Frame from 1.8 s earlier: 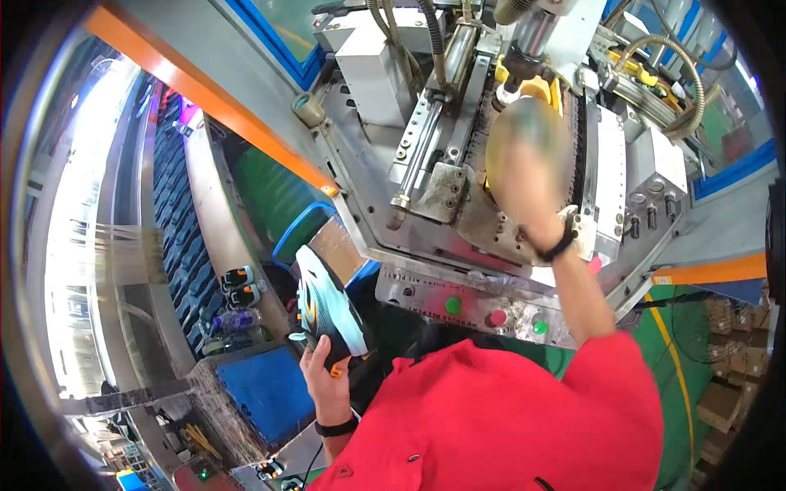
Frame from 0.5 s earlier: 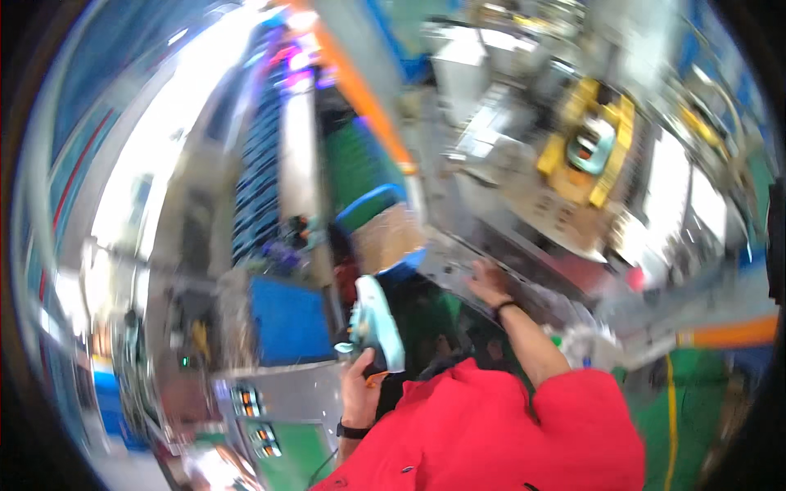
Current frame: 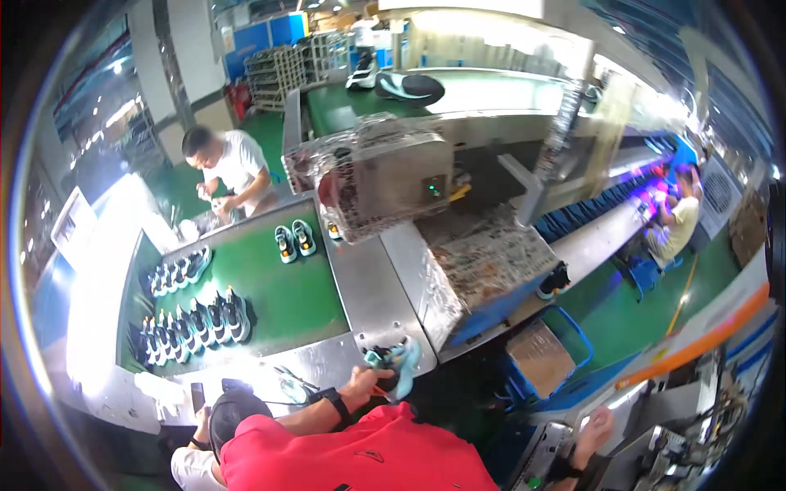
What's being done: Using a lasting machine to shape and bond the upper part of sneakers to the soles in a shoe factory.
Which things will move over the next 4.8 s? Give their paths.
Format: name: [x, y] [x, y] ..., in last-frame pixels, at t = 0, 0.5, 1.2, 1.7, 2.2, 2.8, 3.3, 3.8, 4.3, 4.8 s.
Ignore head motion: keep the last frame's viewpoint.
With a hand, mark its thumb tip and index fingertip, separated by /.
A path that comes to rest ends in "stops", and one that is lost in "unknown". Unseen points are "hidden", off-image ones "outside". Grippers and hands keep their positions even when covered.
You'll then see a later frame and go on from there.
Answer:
black and turquoise sneaker: [395, 367] [309, 243] [300, 203] [304, 212] [309, 299] hidden hidden hidden hidden hidden
black and turquoise sneaker: [410, 88] [410, 88] [438, 81] [437, 87] [394, 86] [558, 378] outside hidden outside outside
black and turquoise sneaker: hidden hidden hidden hidden hidden outside outside outside outside [603, 412]
left hand: [391, 372]/[388, 375] [330, 269]/[331, 275] [328, 228]/[313, 233] [331, 245]/[320, 244] [320, 332]/[301, 323] [551, 390]/[570, 389] outside outside [622, 488]/[620, 486] [595, 408]/[594, 402]
right hand: [595, 414]/[604, 409] [461, 90]/[463, 71] [459, 83]/[463, 64] [457, 87]/[455, 68] [424, 102]/[409, 63] [594, 391]/[607, 362] outside unknown

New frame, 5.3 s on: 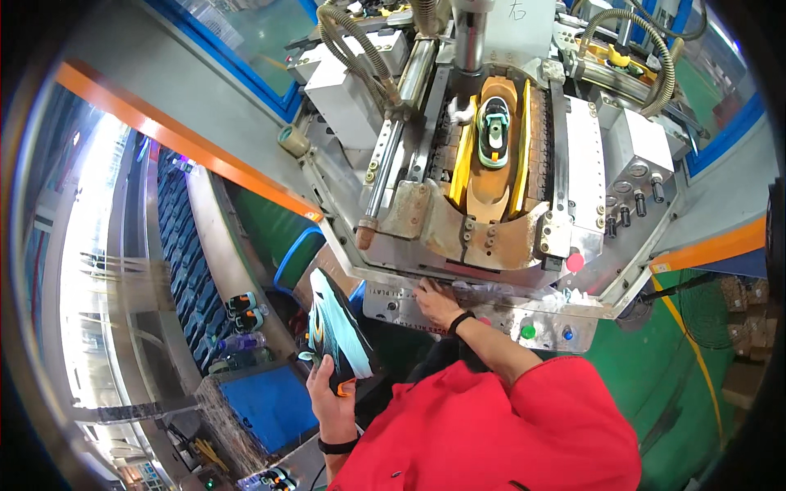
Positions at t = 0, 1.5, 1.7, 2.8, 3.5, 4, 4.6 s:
black and turquoise sneaker: [336, 329] [357, 460] [357, 478] outside hidden hidden hidden
black and turquoise sneaker: outside outside outside outside hidden [236, 429] [629, 267]
black and turquoise sneaker: hidden hidden hidden hidden hidden [356, 442] [499, 147]
left hand: [326, 358]/[326, 352] [360, 463]/[363, 461] [357, 481]/[361, 480] [314, 480]/[316, 489] [284, 483]/[274, 466] [251, 424]/[241, 398] [499, 160]/[465, 149]

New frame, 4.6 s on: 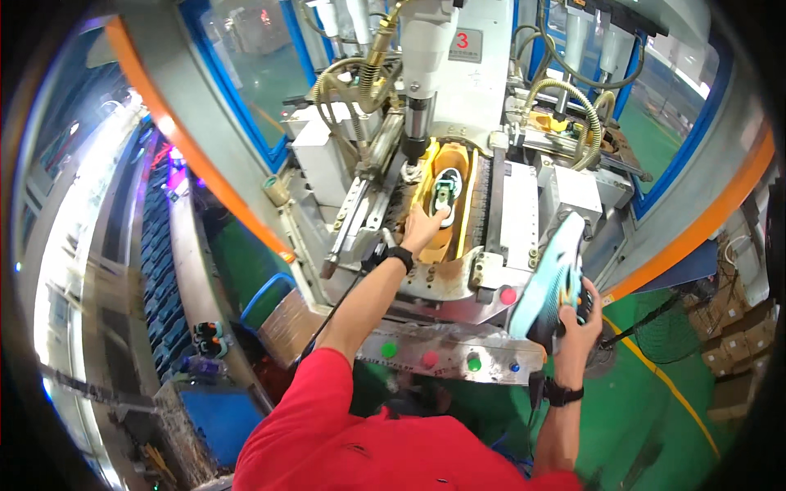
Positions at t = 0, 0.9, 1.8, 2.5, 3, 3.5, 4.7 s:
black and turquoise sneaker: [555, 285] [453, 196] [442, 187] [442, 187] hidden hidden hidden
black and turquoise sneaker: [445, 196] [323, 236] [290, 325] [286, 350] [268, 458] outside outside
left hand: [449, 212]/[422, 204] [327, 305]/[330, 290] [289, 368]/[292, 364] [294, 378]/[297, 374] [307, 451]/[307, 445] outside [197, 435]/[184, 442]
right hand: [565, 307]/[581, 281] [455, 183]/[466, 177] [376, 338]/[376, 333] [429, 51]/[445, 39] unknown

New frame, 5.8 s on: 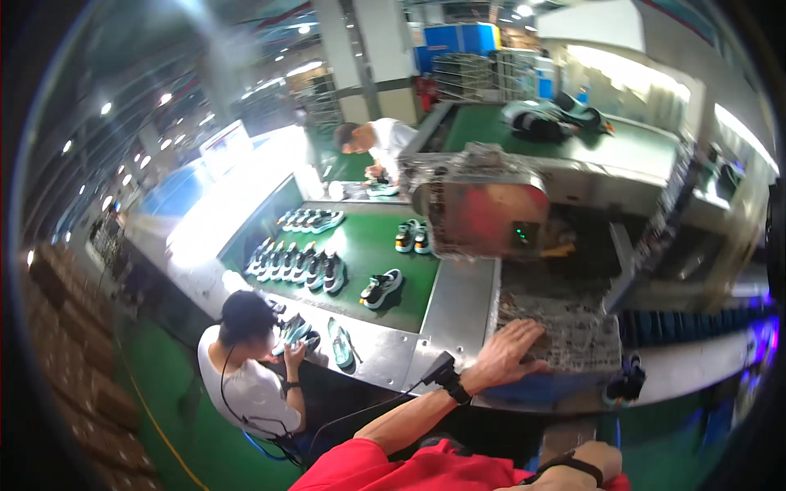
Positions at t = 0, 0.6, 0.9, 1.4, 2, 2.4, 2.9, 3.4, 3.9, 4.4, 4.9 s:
black and turquoise sneaker: [534, 120] [534, 120] [534, 120] [534, 120] [534, 120] [534, 120] [534, 120] [534, 120] [534, 120] [546, 115] [582, 123]
left hand: [541, 362]/[540, 327] [545, 360]/[547, 326] [544, 360]/[544, 327] [546, 358]/[547, 326] [543, 357]/[543, 325] [546, 357]/[547, 326] [546, 355]/[545, 326] [535, 359]/[541, 332] [497, 135]/[479, 106] [506, 123]/[495, 97] [517, 106]/[506, 95]

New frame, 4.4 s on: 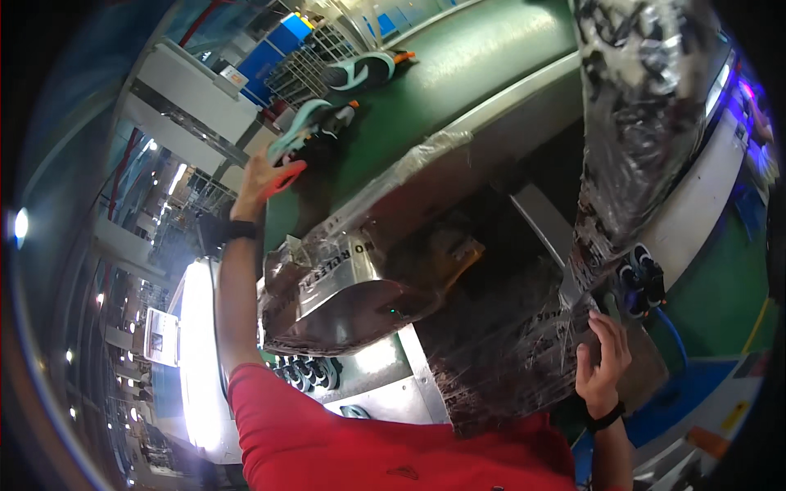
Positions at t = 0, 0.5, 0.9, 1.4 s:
black and turquoise sneaker: [309, 137] [304, 154] [527, 370] [533, 368]
left hand: [299, 165]/[272, 142] [254, 188]/[245, 170] [450, 333]/[446, 304] [506, 376]/[487, 327]
right hand: [583, 339]/[595, 315] [575, 342]/[591, 315] [554, 424]/[594, 367] [530, 427]/[560, 372]

